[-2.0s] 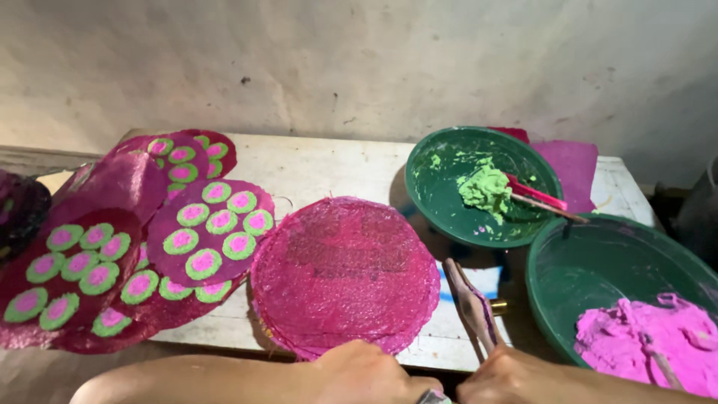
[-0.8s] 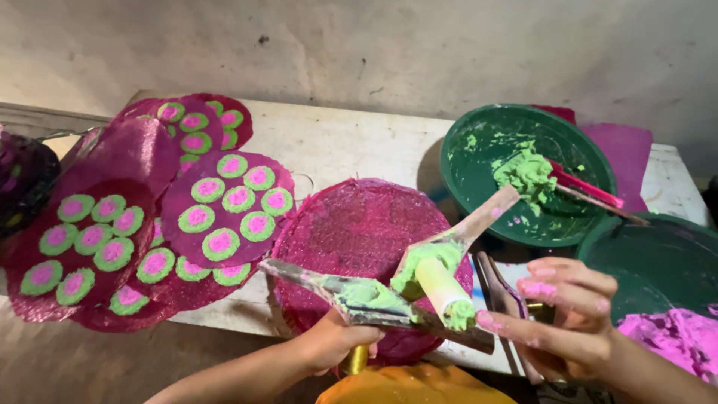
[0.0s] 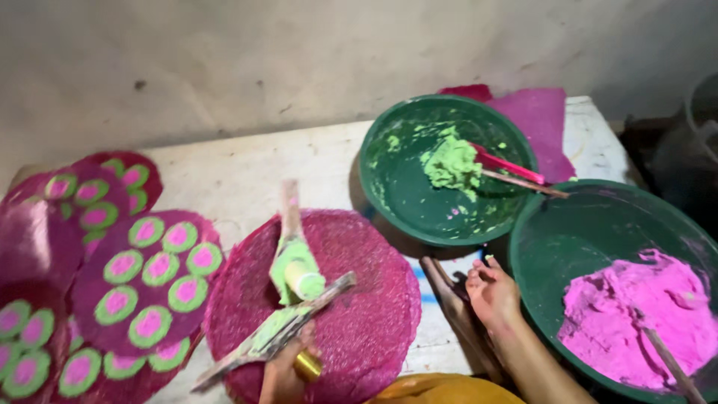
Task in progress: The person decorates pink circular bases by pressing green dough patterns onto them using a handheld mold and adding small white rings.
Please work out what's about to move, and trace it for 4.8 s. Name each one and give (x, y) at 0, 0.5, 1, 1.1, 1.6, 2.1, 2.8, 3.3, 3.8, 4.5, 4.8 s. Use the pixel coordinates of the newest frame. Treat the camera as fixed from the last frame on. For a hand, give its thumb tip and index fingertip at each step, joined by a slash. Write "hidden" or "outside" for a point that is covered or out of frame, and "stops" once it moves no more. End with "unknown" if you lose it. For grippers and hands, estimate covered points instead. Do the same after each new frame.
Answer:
wooden dough press with brass nozzle: (286, 314) (289, 303) (357, 207) (371, 193) (385, 181) (349, 251) (275, 289) (242, 277) (241, 271) (252, 310) (250, 303)
wooden spatula: (518, 182) (518, 182) (484, 164) (481, 169) (482, 186) (434, 227) (380, 250) (297, 283) (313, 291) (405, 270) (370, 270)
left hand: (302, 339)/(306, 325) (306, 319)/(308, 306) (374, 224)/(378, 223) (391, 207)/(391, 204) (404, 194)/(398, 187) (358, 241)/(354, 220) (292, 296)/(286, 272) (251, 281)/(225, 258) (257, 273)/(214, 248) (270, 317)/(260, 295) (277, 317)/(271, 299)
right hand: (481, 266)/(484, 252) (505, 221)/(495, 202) (494, 174)/(493, 171) (488, 176)/(483, 168) (496, 203)/(486, 199) (437, 229)/(425, 230) (336, 288)/(315, 278) (327, 300)/(301, 274) (324, 294)/(314, 276) (343, 310)/(328, 300) (308, 307)/(297, 297)

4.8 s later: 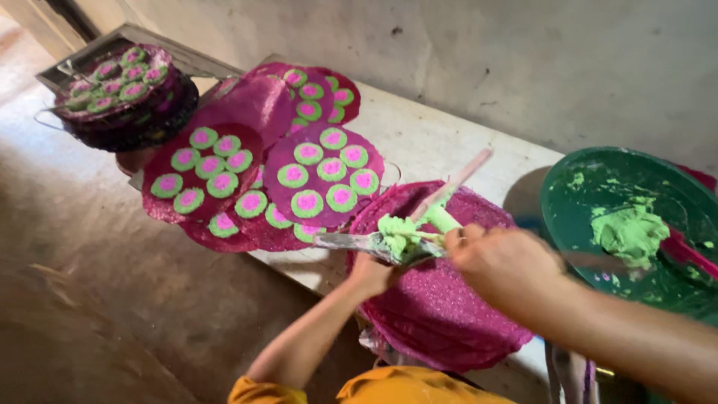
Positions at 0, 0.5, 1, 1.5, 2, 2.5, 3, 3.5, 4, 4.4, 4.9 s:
wooden dough press with brass nozzle: (402, 236) (406, 248) (410, 238) (393, 232) (366, 206) (386, 204) (392, 198) (541, 263) (511, 328) (468, 291) (522, 275)
wooden spatula: (572, 258) (515, 272) (534, 276) (625, 251) (500, 227) (461, 269) (567, 256) (694, 284) stops
left hand: (418, 259)/(418, 243) (417, 251)/(415, 236) (420, 247)/(421, 214) (409, 232)/(401, 199) (391, 211)/(384, 186) (404, 218)/(395, 177) (402, 220)/(392, 202) (507, 296)/(531, 283) (502, 345)/(503, 321) (462, 302)/(464, 277) (401, 187)/(389, 182)
right hand: (481, 259)/(472, 247) (449, 275)/(440, 260) (456, 265)/(453, 254) (506, 251)/(486, 236) (519, 253)/(504, 230) (464, 281)/(459, 266) (576, 279)/(570, 263) (643, 234)/(631, 184) (582, 334)/(634, 312) (514, 316)/(519, 243) (466, 330)/(486, 291)

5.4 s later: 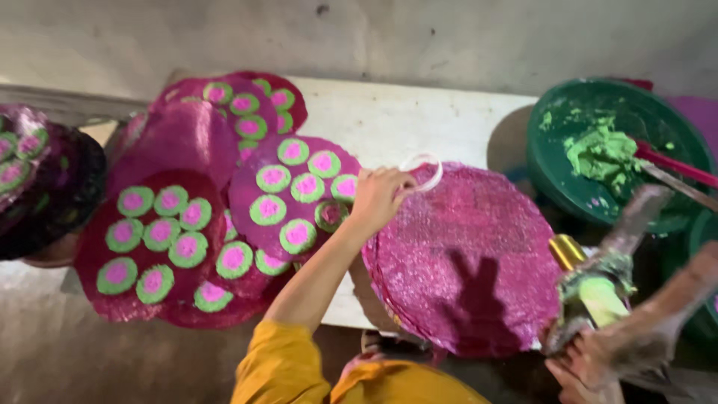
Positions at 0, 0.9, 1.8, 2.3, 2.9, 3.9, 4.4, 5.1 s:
wooden dough press with brass nozzle: (606, 301) (466, 273) (424, 258) (415, 242) (530, 253) (459, 225) (424, 215) (424, 215)
small white ring: (422, 173) (401, 276) (401, 276) (401, 276) (409, 268) (413, 231) stops
left hand: (409, 197)/(409, 193) (367, 225)/(393, 199) (345, 206)/(358, 206) (331, 186)/(354, 188) (420, 271)/(407, 218) (371, 150)/(417, 145) (357, 164)/(371, 172) (364, 162)/(377, 169)
right hand: (547, 352)/(561, 315) (533, 291)/(509, 307) (461, 258)/(467, 304) (450, 254)/(456, 285) (600, 276)/(540, 288) (503, 232)/(483, 263) (455, 215)/(470, 257) (461, 223)/(468, 255)

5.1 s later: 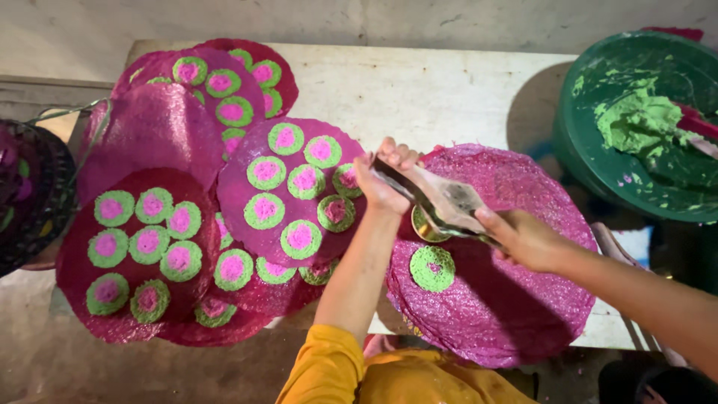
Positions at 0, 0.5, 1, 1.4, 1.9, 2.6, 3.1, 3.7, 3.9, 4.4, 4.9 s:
wooden dough press with brass nozzle: (443, 204) (578, 204) (626, 235) (641, 258) (573, 237) (479, 243) (434, 217) (435, 206) (442, 221) (573, 218) (627, 246)
small white ring: (432, 222) (447, 217) (492, 191) (440, 249) (440, 249) (440, 249) (440, 249) (440, 249) (440, 249) (436, 238) (475, 197)
left hand: (370, 145)/(386, 154) (456, 238)/(428, 180) (479, 206)/(454, 152) (416, 176)/(417, 176) (399, 268)/(374, 245) (421, 194)/(425, 176) (353, 171)/(364, 179) (360, 159)/(368, 174) (374, 166)/(380, 180) (433, 259)/(422, 193) (491, 232)/(488, 153)
right hand: (486, 211)/(492, 244) (632, 248)/(570, 242) (667, 287)/(596, 258) (684, 319)/(625, 272) (621, 290)/(549, 270) (536, 247)/(513, 278) (470, 220)/(498, 254) (469, 212)/(472, 225) (482, 216)/(494, 246) (629, 243)/(576, 261) (658, 291)/(605, 296)

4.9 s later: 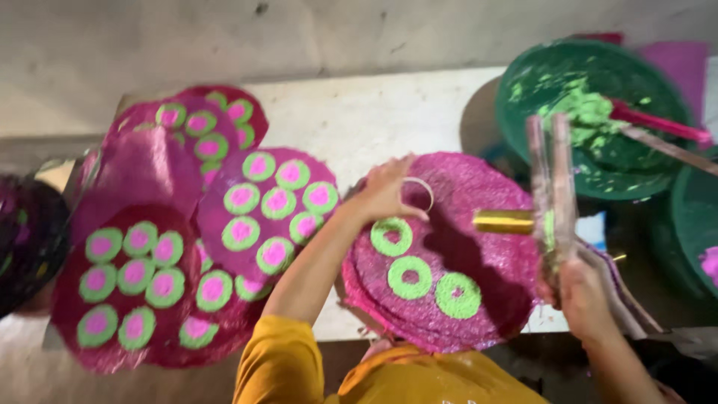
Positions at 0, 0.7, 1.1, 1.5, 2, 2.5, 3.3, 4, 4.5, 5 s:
wooden dough press with brass nozzle: (547, 222) (548, 223) (548, 223) (549, 223) (478, 135) (504, 123) (444, 126) (435, 228) (378, 187) (385, 184)
wooden spatula: (668, 148) (668, 148) (668, 148) (642, 131) (614, 113) (577, 114) (649, 119) (599, 210) (467, 238) (469, 229)
small white ring: (414, 196) (394, 193) stops
left hand: (428, 225)/(419, 156) (468, 303)/(470, 262) (520, 288)/(511, 260) (530, 267)/(531, 252) (500, 148)/(496, 147) (526, 137)/(520, 132) (458, 126)/(447, 113) (458, 232)/(451, 209) (387, 193)/(370, 160) (384, 194)/(358, 165)
right hand: (574, 258)/(540, 272) (561, 352)/(561, 331) unknown

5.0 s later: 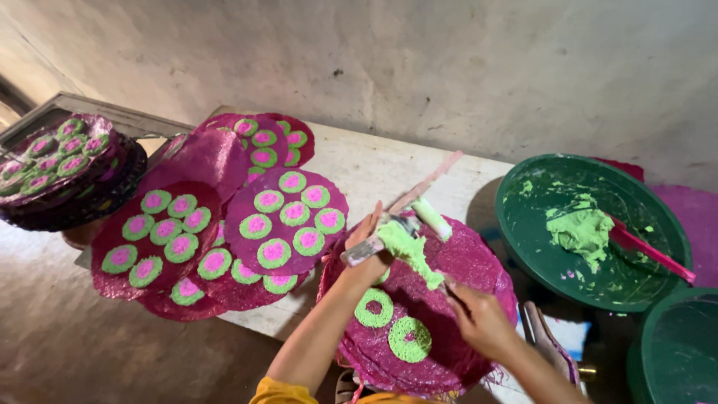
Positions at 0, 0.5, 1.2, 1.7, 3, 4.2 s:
wooden dough press with brass nozzle: (393, 230) (390, 267) (366, 258) (360, 267) (367, 234) (389, 246)
wooden spatula: (449, 288) (502, 279) (536, 259) (561, 260) (425, 237) (679, 286)
left hand: (389, 238)/(375, 208) (397, 275)/(402, 268) (360, 240)/(379, 232) (379, 261)/(370, 235) (364, 231)/(364, 227) (409, 269)/(402, 248)
right hand: (452, 303)/(446, 285) (435, 284)/(432, 271) (445, 269)/(436, 258) (463, 271)/(455, 260) (436, 265)/(424, 236) (613, 257)/(627, 232)

